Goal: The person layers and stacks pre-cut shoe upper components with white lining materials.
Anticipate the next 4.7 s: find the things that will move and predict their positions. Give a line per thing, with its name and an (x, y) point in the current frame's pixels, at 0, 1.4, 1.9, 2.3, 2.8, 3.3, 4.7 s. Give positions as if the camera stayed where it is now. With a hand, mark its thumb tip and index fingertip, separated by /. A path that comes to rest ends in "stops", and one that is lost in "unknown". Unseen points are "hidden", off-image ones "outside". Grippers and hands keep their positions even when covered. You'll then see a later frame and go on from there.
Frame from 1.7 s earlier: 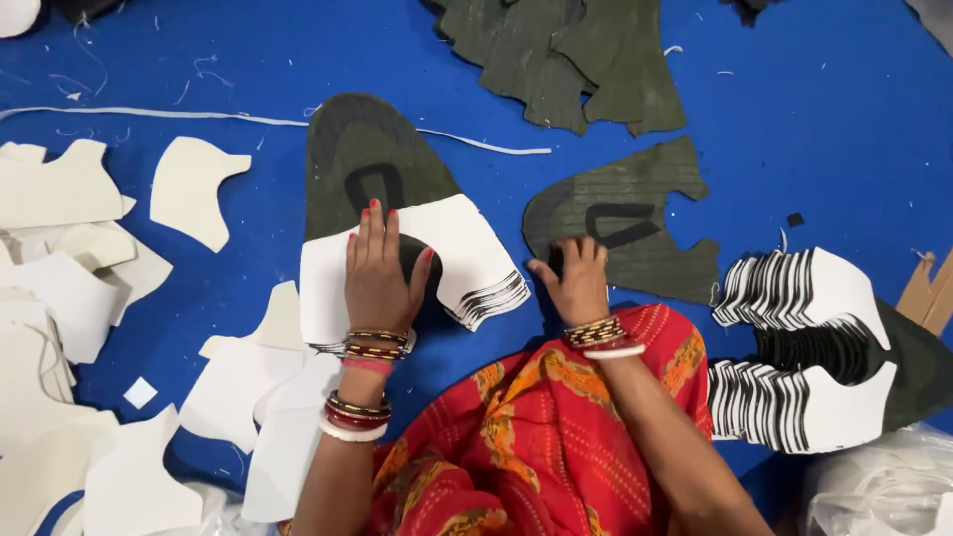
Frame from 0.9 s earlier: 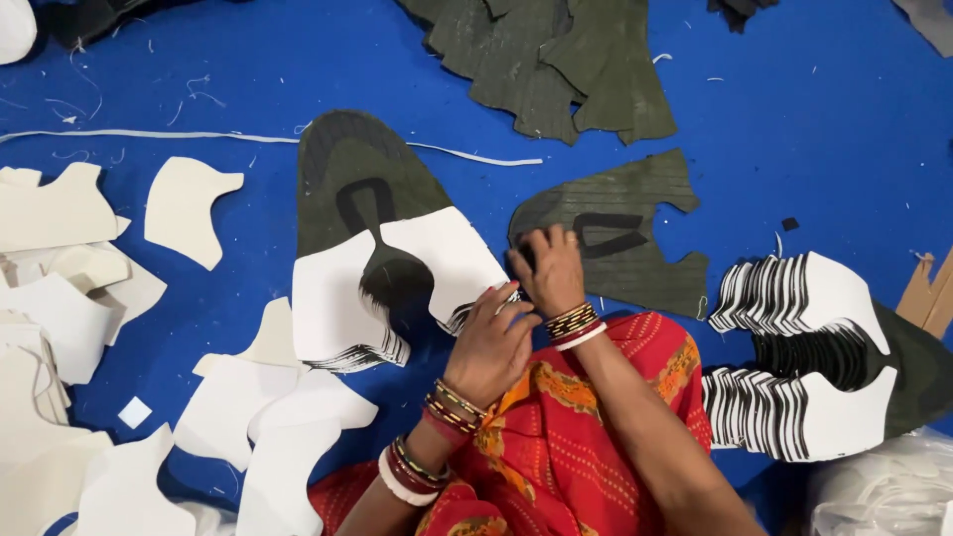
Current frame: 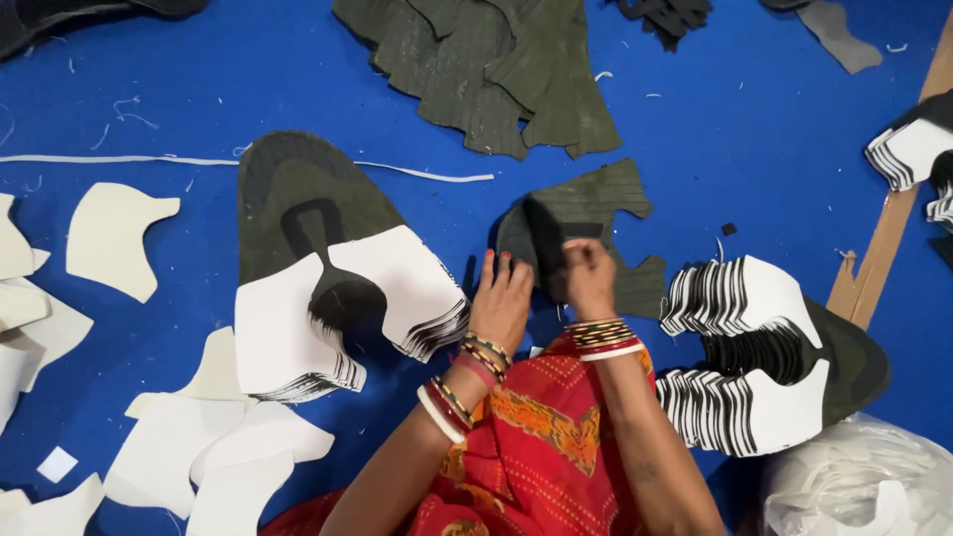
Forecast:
dark green shoe upper: (584, 231) (598, 225) (849, 171) (798, 174) (701, 180) (612, 229) (305, 236)
left hand: (517, 295)/(522, 262) (527, 292)/(536, 262) (524, 296)/(534, 263) (539, 293)/(526, 267) (521, 266)/(519, 250) (557, 330)/(555, 257) (263, 276)/(224, 240)
right hand: (571, 248)/(566, 248) (627, 249)/(624, 251) outside unknown

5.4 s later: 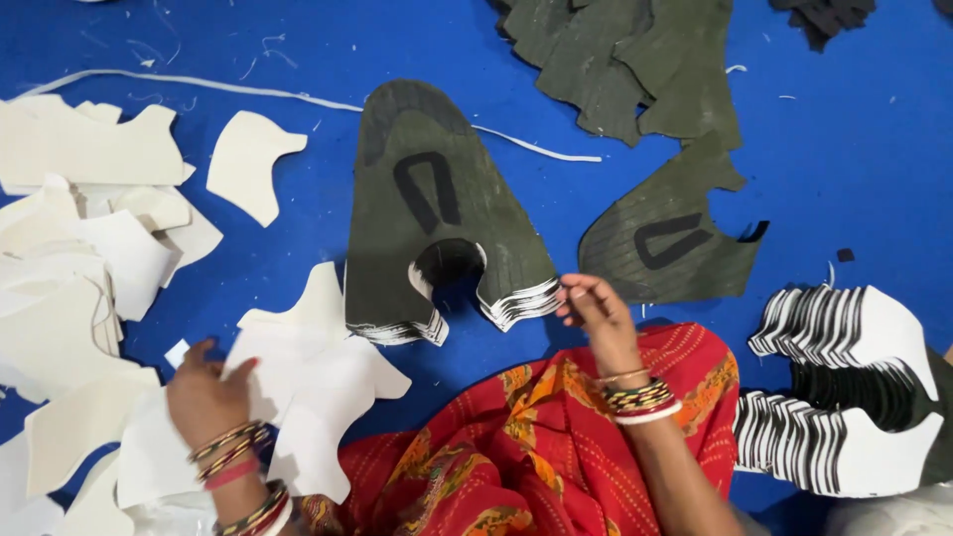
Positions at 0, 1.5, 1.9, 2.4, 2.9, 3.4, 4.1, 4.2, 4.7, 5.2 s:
white lining piece: (283, 368) (392, 266) (393, 271) (382, 261) (392, 270) stops
white lining piece: hidden hidden hidden hidden hidden hidden (232, 316) (232, 314) (496, 265) (536, 228)
pile of white lining pieces: (82, 253) (82, 253) (82, 253) (82, 253) (86, 247) (195, 216) (254, 209) stops
left hand: (260, 359)/(214, 345) (354, 288)/(349, 273) (374, 286)/(360, 263) (448, 283)/(436, 229) (200, 250)/(60, 201) (239, 278)/(217, 227) (251, 328)/(170, 305) (237, 334)/(171, 319) (465, 336)/(480, 308) (500, 319)/(480, 288)
right hand: (577, 292)/(566, 281) (438, 309)/(440, 298) (435, 312)/(447, 306) (441, 313)/(449, 301) (434, 308)/(446, 304) (439, 308)/(451, 305) (444, 319)/(453, 312) (448, 322)/(455, 314) (522, 310)/(510, 291) (573, 267)/(566, 249)

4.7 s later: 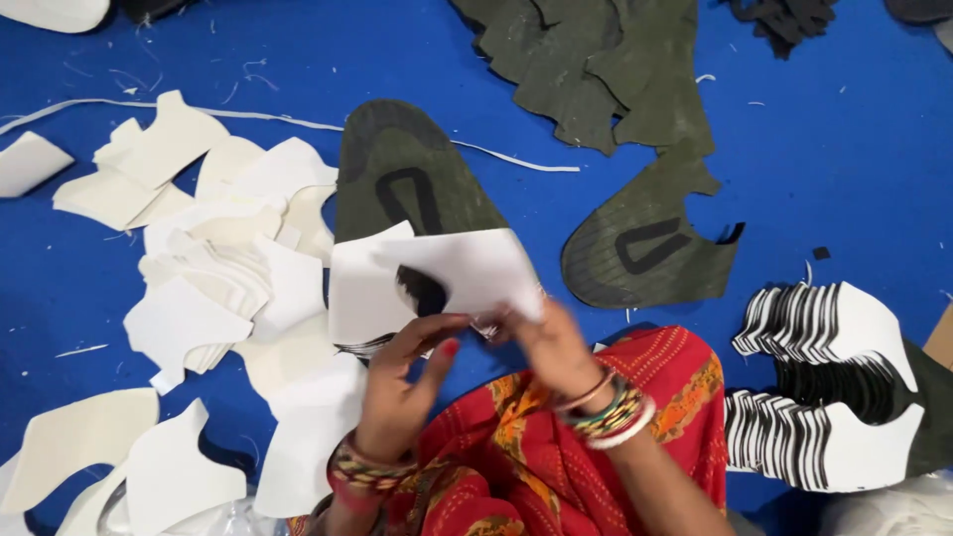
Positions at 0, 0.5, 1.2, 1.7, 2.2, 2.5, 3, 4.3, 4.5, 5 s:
dark green shoe upper: (652, 241) (652, 241) (652, 241) (652, 241) (652, 241) (652, 241) (652, 241) (538, 318) (483, 309) (417, 200)
white lining piece: (474, 272) (514, 231) (484, 249) (484, 250) (484, 247) (493, 233) (493, 233) (493, 233) (493, 233) hidden
left hand: (447, 346)/(460, 316) (483, 325)/(460, 296) (480, 319)/(463, 296) (479, 317)/(468, 305) (478, 316)/(467, 305) (480, 319)/(472, 301) (466, 269)/(437, 218) (477, 356)/(477, 321) (387, 323)/(390, 281) (361, 254)/(331, 202)
right hand: (503, 315)/(490, 297) (550, 268)/(542, 250) (523, 274)/(522, 254) (523, 272)/(530, 246) (522, 268)/(528, 243) (519, 271)/(534, 232) (483, 296)/(501, 238) (625, 309)/(623, 244) (571, 301)/(549, 259) (473, 207)/(478, 155)

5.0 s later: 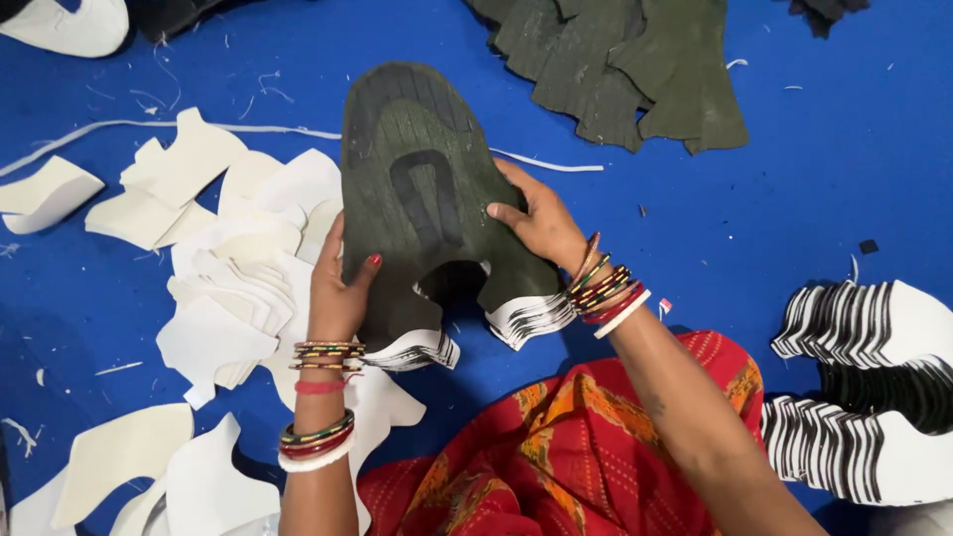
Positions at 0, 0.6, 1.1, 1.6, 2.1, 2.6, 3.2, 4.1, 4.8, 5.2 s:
white lining piece: (298, 298) (298, 298) (278, 323) (457, 319) (529, 248) (540, 271) (507, 270) (506, 258) (527, 236) (504, 247)
left hand: (378, 260)/(348, 210) (348, 317)/(335, 285) (266, 325)/(255, 323) (454, 358)/(462, 341) (501, 324)/(479, 294) (507, 322)/(482, 287) (503, 321)/(482, 293) (502, 323)/(491, 308) (501, 327)/(492, 310) (288, 337)/(258, 317)
right hand: (489, 210)/(493, 157) (548, 261)/(548, 226) (607, 284)/(607, 270) (484, 387)/(477, 336) (571, 263)/(570, 230) (583, 271)/(586, 263) (547, 268)/(550, 260) (548, 267)/(553, 249) (465, 262)/(464, 206) (490, 288)/(502, 231)

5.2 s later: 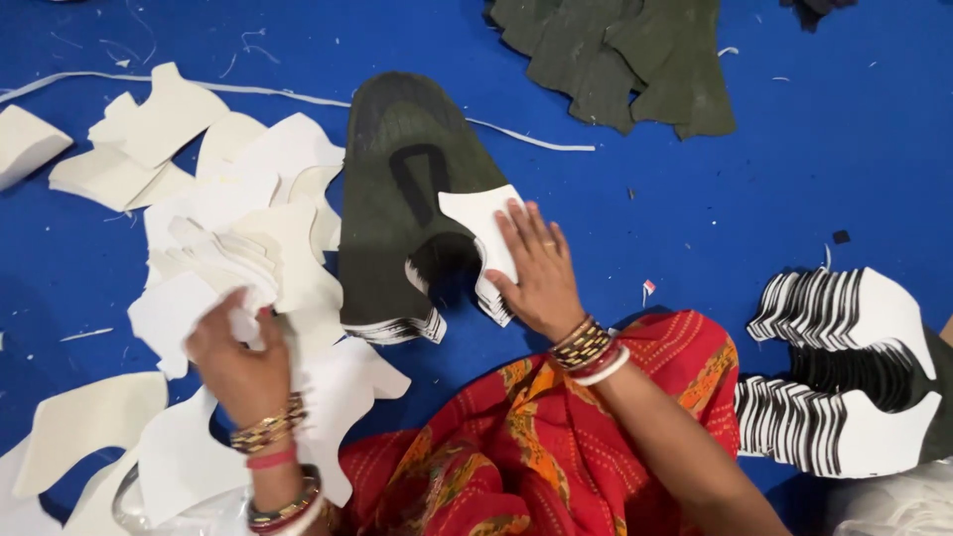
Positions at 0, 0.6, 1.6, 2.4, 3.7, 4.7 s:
white lining piece: (171, 313) (173, 300) (174, 301) (382, 246) (390, 239) (390, 253)
pile of white lining pieces: (231, 205) (221, 225) (236, 193) stops
left hand: (271, 313)/(240, 291) (222, 305)/(159, 252) (146, 340)/(94, 319) (347, 300)/(345, 283) (436, 252)/(412, 201) (448, 236)/(427, 181)
right hand: (482, 271)/(497, 213) (496, 271)/(509, 221) (500, 269)/(511, 221) (437, 298)/(437, 294) (462, 260)/(471, 234) (915, 37)/outside

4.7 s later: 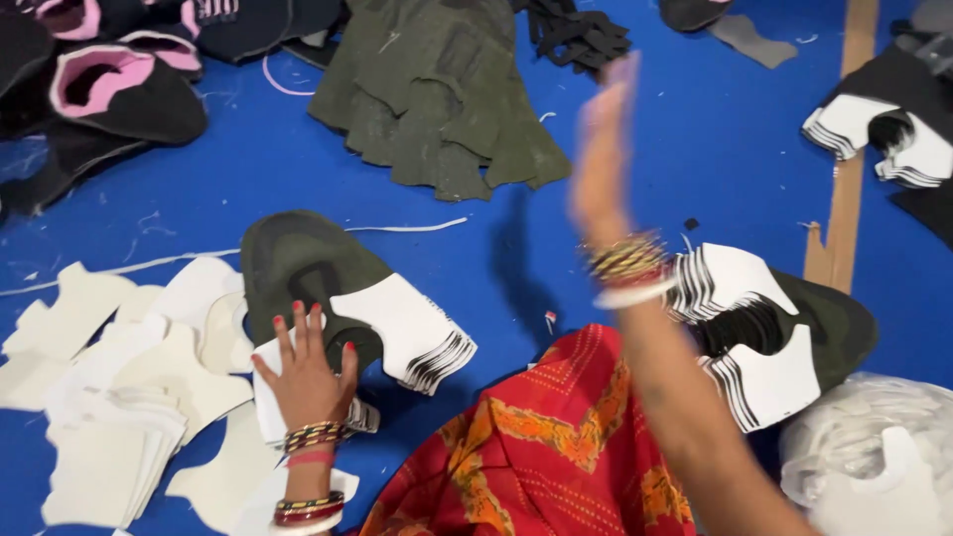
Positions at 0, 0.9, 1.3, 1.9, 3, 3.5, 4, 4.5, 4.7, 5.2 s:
pile of white lining pieces: (131, 380) (131, 380) (131, 380) (112, 377) (57, 397) stops
cream-white lining piece: (231, 469) (231, 469) (231, 469) (231, 469) (231, 469) (231, 469) (212, 470) (143, 515) outside outside
left hand: (349, 349)/(315, 307) (334, 350)/(319, 306) (262, 423)/(241, 397) (230, 382)/(216, 342) (274, 517)/(186, 531) (164, 535)/outside (271, 484)/(212, 469) outside outside outside
right hand: (603, 108)/(635, 60) (364, 340)/(354, 301) (503, 219)/(530, 184) (356, 372)/(346, 318) (361, 363)/(348, 314) (363, 362)/(350, 314) (360, 362)/(348, 313) stops

